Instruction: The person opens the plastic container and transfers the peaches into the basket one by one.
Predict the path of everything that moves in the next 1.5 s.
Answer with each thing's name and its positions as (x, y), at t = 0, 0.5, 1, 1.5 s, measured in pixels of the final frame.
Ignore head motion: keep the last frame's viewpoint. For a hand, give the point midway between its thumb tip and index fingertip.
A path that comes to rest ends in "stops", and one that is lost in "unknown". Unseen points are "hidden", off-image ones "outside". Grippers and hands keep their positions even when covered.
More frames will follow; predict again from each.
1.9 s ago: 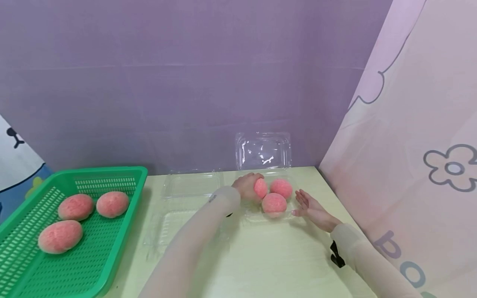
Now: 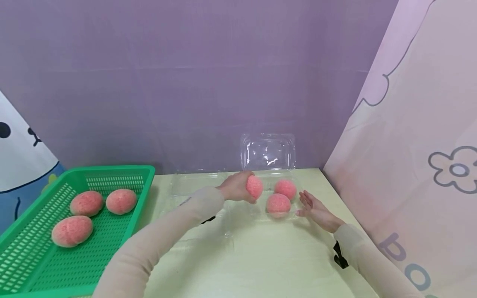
pink peach: (253, 187) (248, 186) (240, 186) hidden
left hand: (254, 189) (249, 188) (241, 189) unknown

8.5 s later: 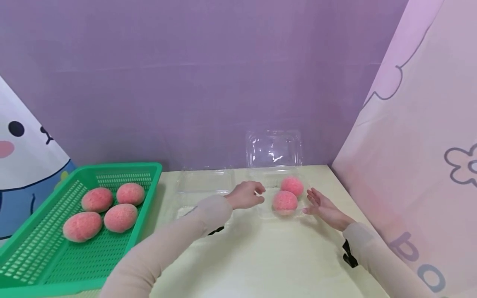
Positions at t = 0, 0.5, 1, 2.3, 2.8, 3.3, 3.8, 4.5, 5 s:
pink peach: (285, 203) (285, 203) (287, 202) (287, 201) (288, 200) (289, 200) (288, 195) (272, 186) (263, 188)
left hand: (263, 197) (277, 195) (283, 198) (289, 199) (289, 201) (290, 202) (287, 198) (272, 187) (264, 187)

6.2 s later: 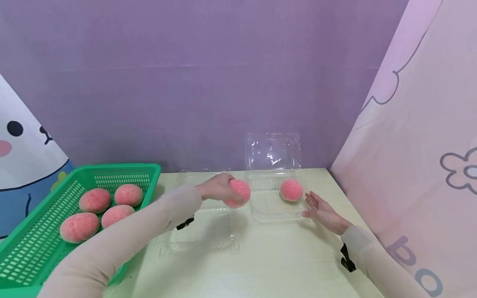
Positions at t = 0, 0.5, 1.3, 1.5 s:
pink peach: (238, 193) (220, 196) (196, 198) (190, 198)
left hand: (238, 194) (223, 196) (199, 198) (193, 197)

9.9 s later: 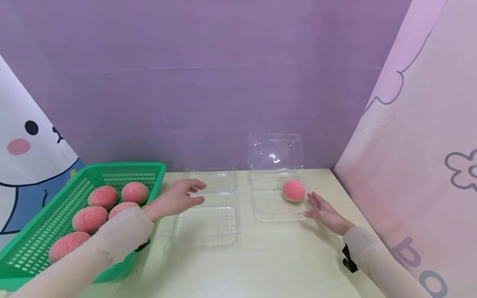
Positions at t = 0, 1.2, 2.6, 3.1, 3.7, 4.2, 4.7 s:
pink peach: (293, 190) (293, 190) (297, 194) (300, 198) (299, 196) (293, 185) (277, 177)

